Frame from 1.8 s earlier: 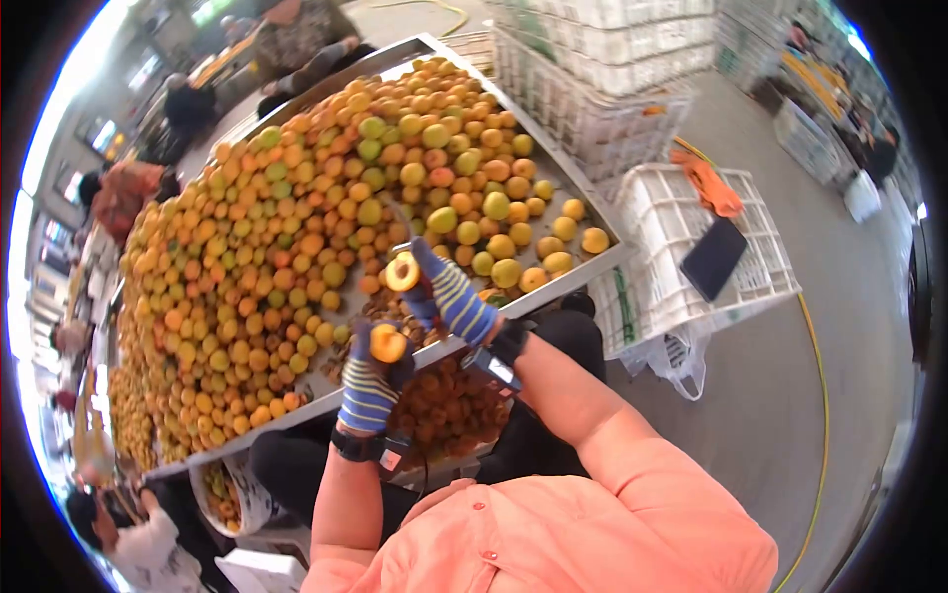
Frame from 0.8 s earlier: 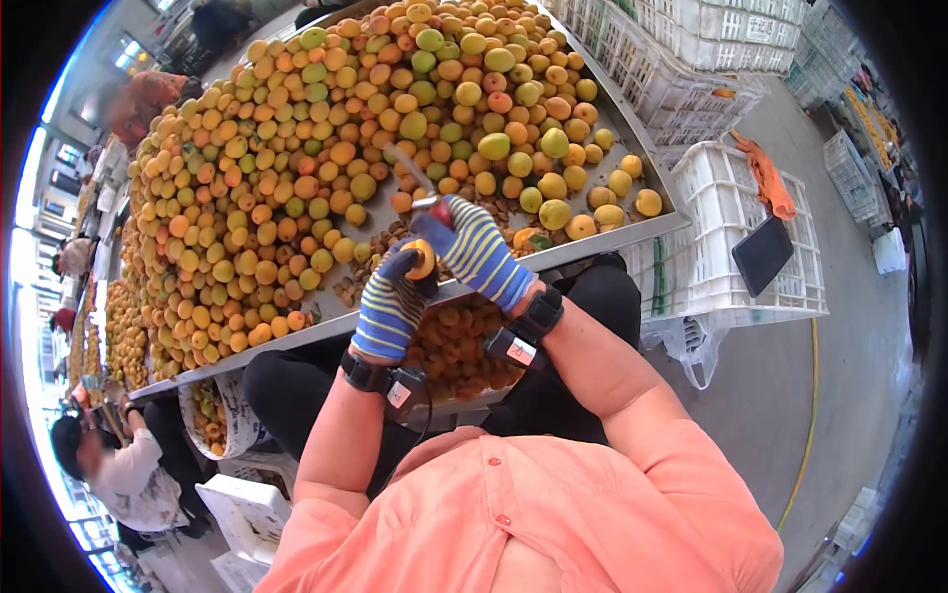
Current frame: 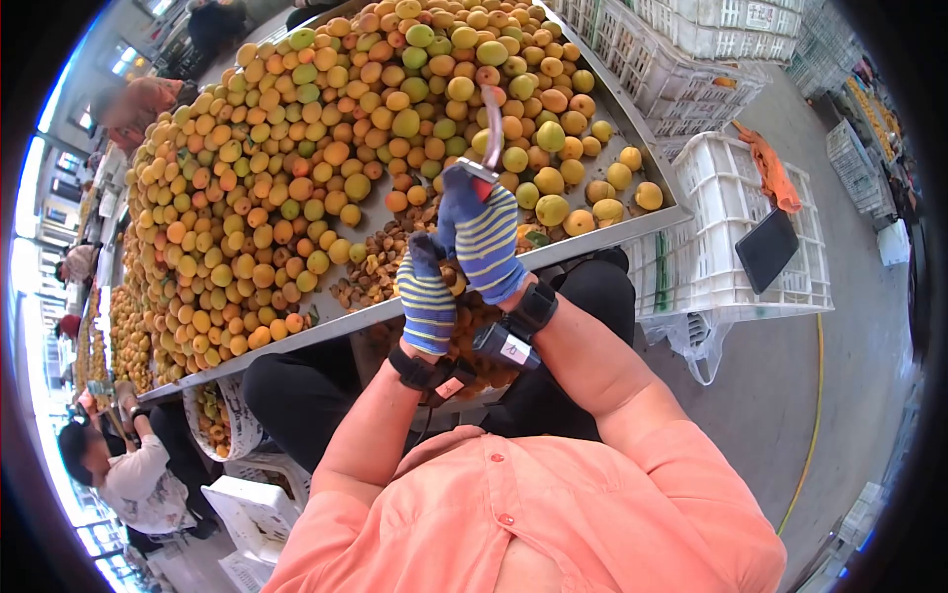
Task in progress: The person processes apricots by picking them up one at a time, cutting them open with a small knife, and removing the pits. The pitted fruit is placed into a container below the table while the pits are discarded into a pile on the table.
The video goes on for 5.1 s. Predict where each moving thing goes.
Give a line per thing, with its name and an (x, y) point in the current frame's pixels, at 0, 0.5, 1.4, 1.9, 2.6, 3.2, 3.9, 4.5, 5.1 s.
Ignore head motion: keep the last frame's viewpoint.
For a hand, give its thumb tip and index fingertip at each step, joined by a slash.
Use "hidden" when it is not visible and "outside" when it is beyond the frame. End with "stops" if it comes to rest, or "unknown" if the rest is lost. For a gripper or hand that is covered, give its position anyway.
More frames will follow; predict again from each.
small curved knife with red handle: (487, 160) (499, 160) (401, 224) (420, 204) (446, 153) (415, 203) (411, 210) stops
red-orange apricot: (397, 200) (397, 200) (397, 200) (397, 200) (388, 211) (378, 223) (387, 228) (397, 234) (396, 226)
left hand: (413, 237)/(449, 247) (413, 218)/(450, 234) (423, 356)/(412, 346) (389, 299)/(382, 297) (402, 198)/(389, 180) (362, 214)/(381, 207) (355, 211)/(398, 218) (369, 215)/(409, 219) (383, 216)/(400, 218)
right hand: (450, 166)/(446, 200) (480, 156)/(488, 195) (415, 242)/(426, 219) (419, 219)/(437, 200) (445, 177)/(461, 169) (421, 221)/(429, 221) (415, 230)/(431, 223) (415, 235)/(433, 230) (419, 218)/(411, 255)

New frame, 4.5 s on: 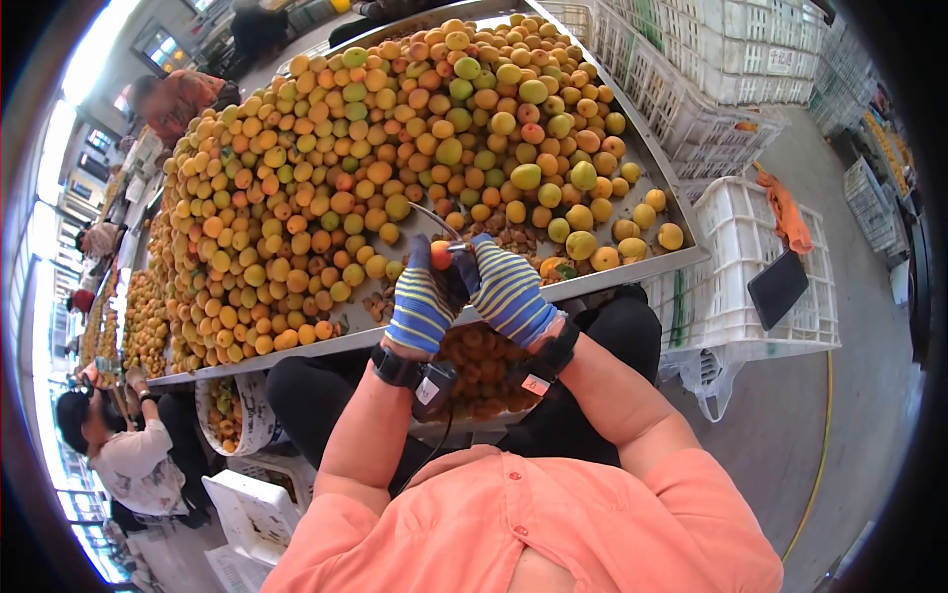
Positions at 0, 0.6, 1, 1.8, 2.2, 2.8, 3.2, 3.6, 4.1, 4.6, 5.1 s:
small curved knife with red handle: (458, 240) (455, 237) (448, 246) (449, 250) (451, 257) (448, 259) (438, 258) (437, 263) (460, 222) (441, 249) (467, 225)
red-orange apricot: (440, 255) (440, 247) (420, 240) (431, 241) (429, 242) (422, 244) (413, 243) (406, 249) (449, 260) (441, 287) hidden
left hand: (415, 235)/(453, 242) (429, 237)/(443, 241) (397, 236)/(422, 230) (414, 234)/(438, 233) (417, 240)/(437, 226) (423, 242)/(424, 223) (417, 238)/(400, 220) (399, 247)/(407, 230) (459, 270)/(462, 261) (441, 261)/(456, 251) (426, 371)/(445, 367)
right hand: (458, 257)/(474, 254) (463, 242)/(453, 275) (455, 257)/(454, 262) (455, 268)/(471, 265) (455, 269)/(470, 267) (457, 280)/(470, 271) (450, 278)/(467, 278) (449, 280)/(462, 286) (453, 241)/(459, 242) (445, 271)/(456, 257) (467, 250)/(483, 245)

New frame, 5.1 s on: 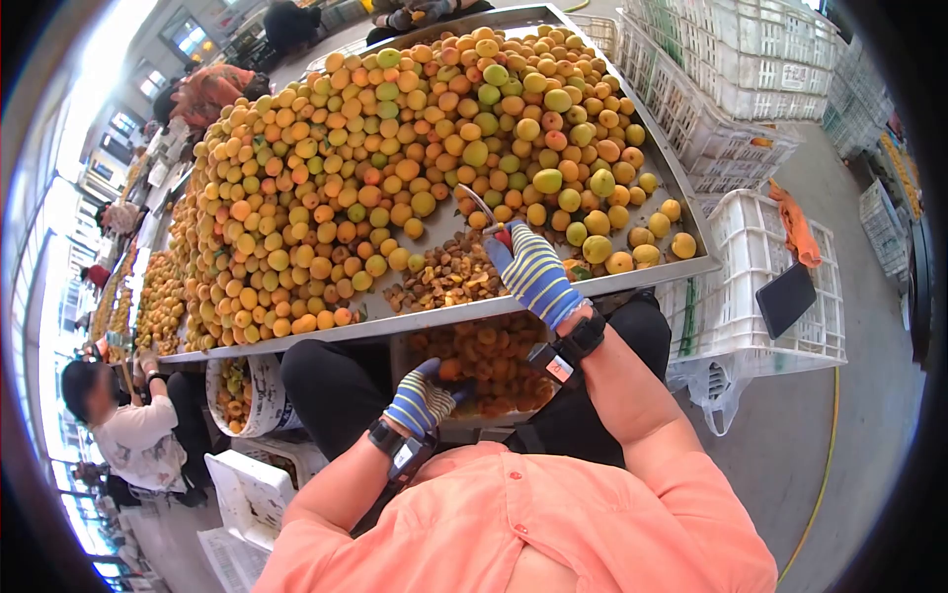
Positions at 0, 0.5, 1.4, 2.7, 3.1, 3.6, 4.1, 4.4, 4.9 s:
small curved knife with red handle: (490, 221) (483, 217) (481, 212) (475, 240) (473, 249) (471, 255) (467, 256) (464, 253) (458, 260)
left hand: (440, 361)/(459, 359) (413, 184)/(398, 168) (430, 216)/(454, 210) (421, 216)/(455, 229) (439, 210)/(461, 229) (451, 231)/(453, 221) (455, 236)/(452, 226) (438, 224)/(457, 228) (456, 239)/(459, 238)
right hand: (488, 243)/(504, 241) (490, 239)/(503, 234) (482, 229)/(485, 231) (478, 254)/(476, 255) (474, 257)/(491, 265) (471, 263)/(487, 263) (470, 264)/(483, 260) (466, 260)/(478, 252) (460, 276)/(458, 281)

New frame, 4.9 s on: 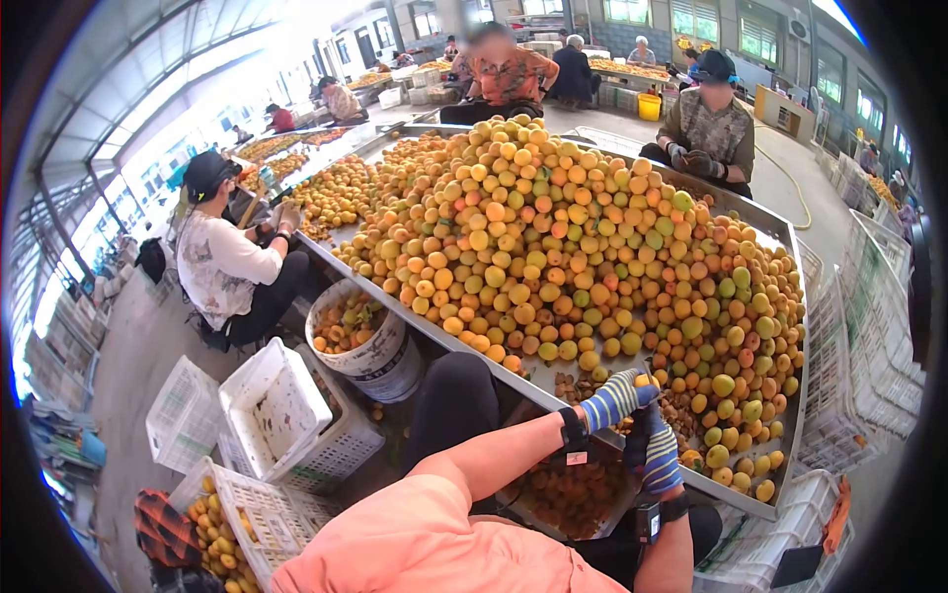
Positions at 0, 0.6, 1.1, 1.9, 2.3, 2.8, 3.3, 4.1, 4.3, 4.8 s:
small curved knife with red handle: (649, 402) (684, 384) (681, 382) (769, 407) (764, 408) (766, 411) (761, 411) (750, 410) (764, 406) (695, 395)
orange apricot: (646, 385) (665, 400) (656, 388) (679, 432) (672, 439) (673, 436) (679, 438) (665, 437) (676, 425) (665, 424)
left hand: (656, 386)/(654, 385) (663, 396)/(665, 404) (649, 368)/(662, 371) (684, 393)/(689, 426) (682, 400)/(683, 431) (682, 392)/(690, 426) (689, 397)/(691, 432) (679, 397)/(685, 424) (689, 384)/(692, 416) (679, 384)/(677, 415)
right hand: (643, 414)/(635, 415) (675, 399)/(677, 393) (667, 399)/(674, 396) (757, 397)/(733, 411) (752, 395)/(730, 409) (759, 400)/(733, 411) (754, 398)/(730, 408) (748, 397)/(729, 418) (754, 392)/(737, 411) (691, 401)/(703, 401)

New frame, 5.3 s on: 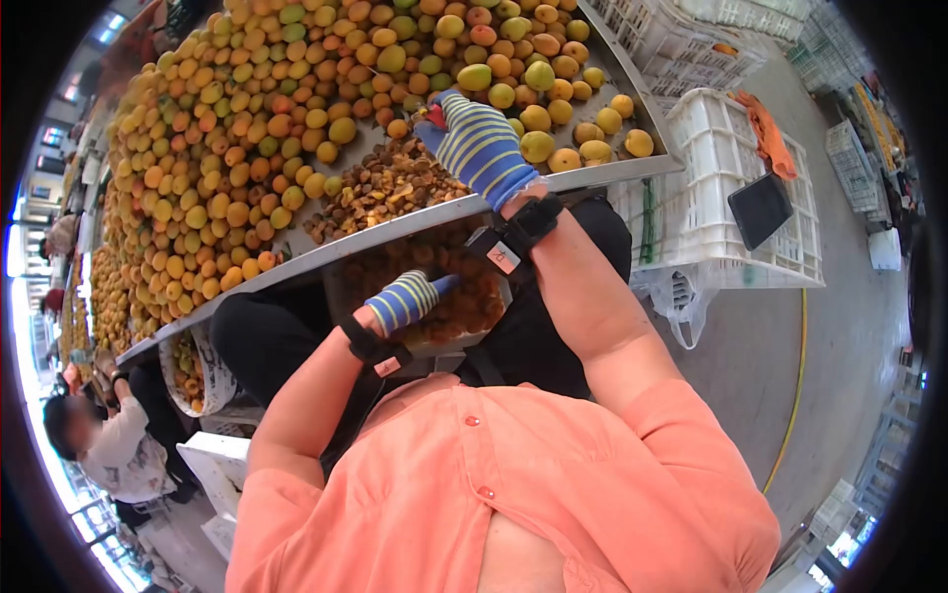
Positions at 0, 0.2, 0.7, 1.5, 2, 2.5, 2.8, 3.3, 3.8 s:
small curved knife with red handle: (419, 107) (436, 94) (426, 91) (422, 85) (413, 97) (421, 91) (427, 87) (437, 81) (390, 128)
yellow apricot: hidden hidden hidden (333, 97) (365, 119) (380, 125) (387, 120) (350, 123) (350, 136)
left hand: (456, 278)/(460, 276) (449, 265)/(459, 270) (334, 105)/(323, 97) (317, 88)/(345, 89) (349, 117)/(371, 106) (359, 126)/(386, 111) (379, 128)/(384, 97) (347, 130)/(347, 100) (329, 139)/(351, 118)
right hand: (422, 124)/(442, 110) (428, 107)/(449, 95) (424, 106)/(441, 96) (424, 108)/(422, 110) (416, 113)/(411, 128) (410, 116)/(411, 118) (409, 120)/(417, 110) (429, 105)/(435, 115) (392, 144)/(402, 141)

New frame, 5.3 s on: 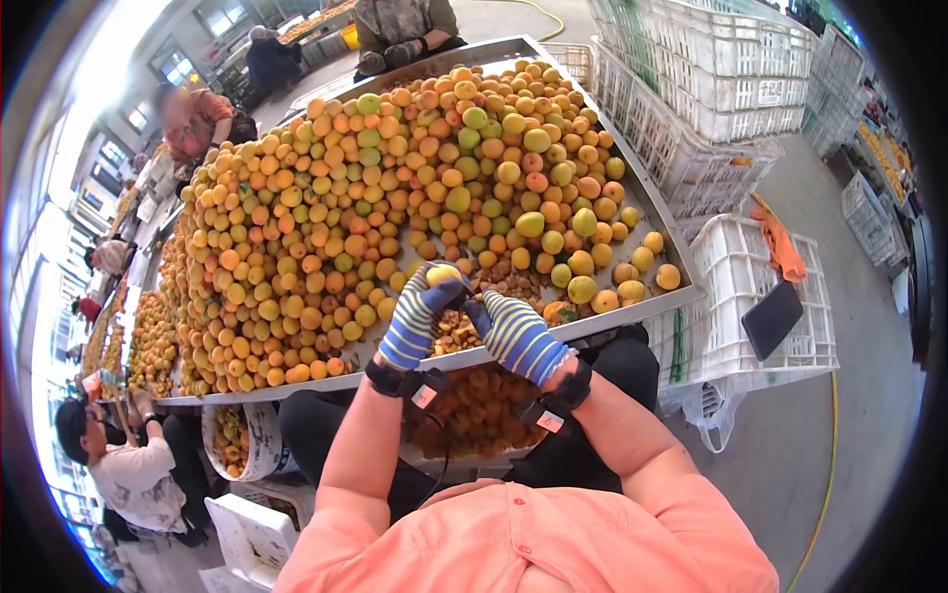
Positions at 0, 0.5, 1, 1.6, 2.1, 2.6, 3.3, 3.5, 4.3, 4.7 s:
small curved knife with red handle: (468, 295) (467, 297) (466, 303) (466, 299) (458, 303) (464, 286) (473, 273) (484, 262) (469, 296) (476, 271)
yellow apricot: (443, 277) (445, 280) (437, 290) (442, 286) (441, 289) (439, 278) (438, 283) (462, 289) (464, 310) (456, 304)
left hand: (446, 279)/(456, 272) (447, 277)/(457, 270) (422, 275)/(449, 276) (439, 276)/(457, 278) (450, 293)/(452, 277) (450, 286)/(435, 263) (440, 282)/(442, 270) (456, 286)/(452, 279) (464, 300)/(476, 306) (458, 295)/(457, 296)
right hand: (469, 307)/(483, 303) (469, 311)/(479, 305) (466, 314)/(477, 307) (466, 313)/(474, 298) (458, 317)/(459, 335) (467, 301)/(478, 304) (476, 285)/(482, 292) (479, 278)/(484, 279) (459, 305)/(482, 299) (465, 283)/(461, 293)

